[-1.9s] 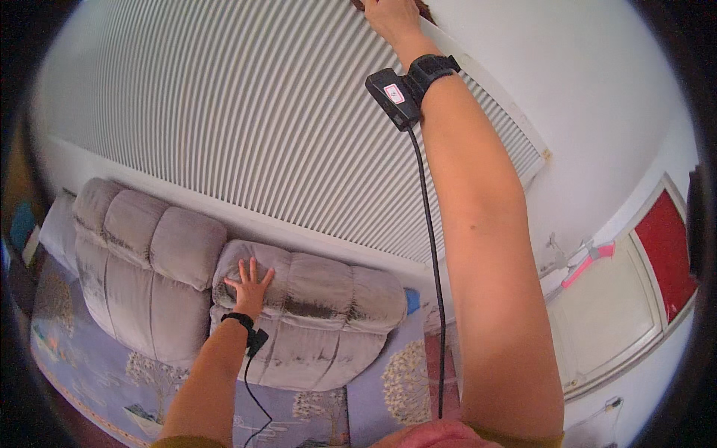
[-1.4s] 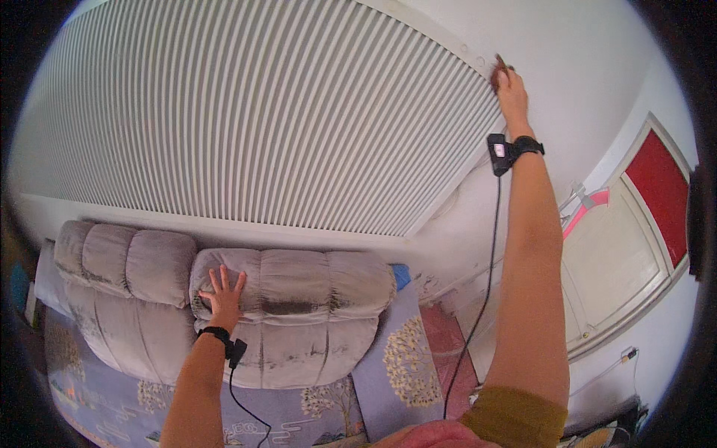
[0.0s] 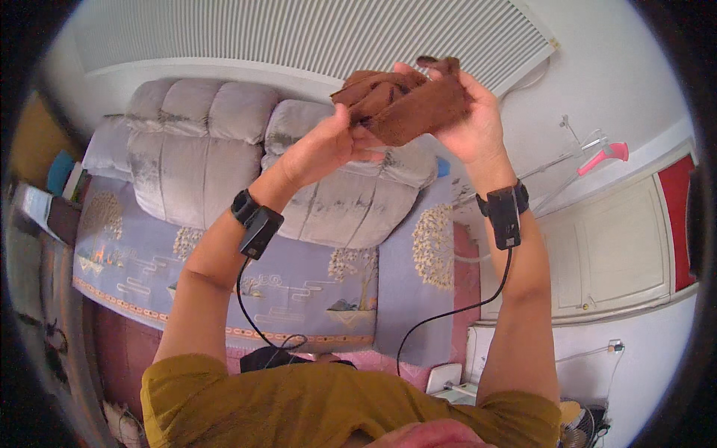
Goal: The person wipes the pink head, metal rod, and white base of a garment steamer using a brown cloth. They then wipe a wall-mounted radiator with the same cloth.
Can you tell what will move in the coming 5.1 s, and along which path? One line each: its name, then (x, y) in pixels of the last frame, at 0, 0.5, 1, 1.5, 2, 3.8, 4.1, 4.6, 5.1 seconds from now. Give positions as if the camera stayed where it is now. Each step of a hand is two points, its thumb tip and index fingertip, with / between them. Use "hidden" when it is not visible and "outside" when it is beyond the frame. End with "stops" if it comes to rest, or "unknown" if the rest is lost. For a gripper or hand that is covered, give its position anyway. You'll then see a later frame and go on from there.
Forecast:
brown cloth: (403, 103) (280, 216) (232, 224) (331, 30) outside hidden hidden hidden hidden
left hand: (344, 102)/(388, 113) (247, 175)/(259, 177) (232, 254)/(226, 237) (132, 231)/(127, 229) (106, 230)/(106, 214) (79, 173)/(76, 157) (52, 224)/(44, 221) (53, 225)/(49, 219) unknown
right hand: (463, 64)/(430, 63) (333, 207)/(324, 205) (242, 194)/(220, 193) outside outside unknown

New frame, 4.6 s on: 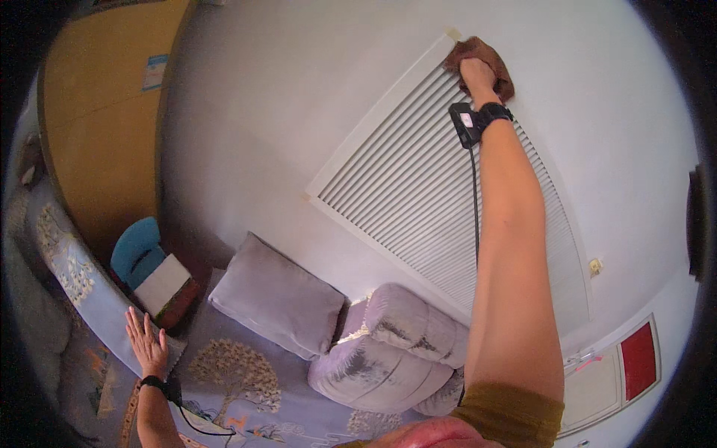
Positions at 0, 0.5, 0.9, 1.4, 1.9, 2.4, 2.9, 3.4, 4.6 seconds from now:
brown cloth: (482, 62) (496, 86) (457, 44) (567, 196) (556, 304) (498, 401) (541, 381) (603, 327) (581, 246)
right hand: (461, 53)/(461, 59) (485, 72)/(491, 60) (454, 44)/(455, 39) (570, 178)/(568, 169) (591, 295)/(584, 283) (504, 402)/(499, 395) (551, 378)/(547, 373) (608, 326)/(606, 320) (591, 242)/(591, 236)

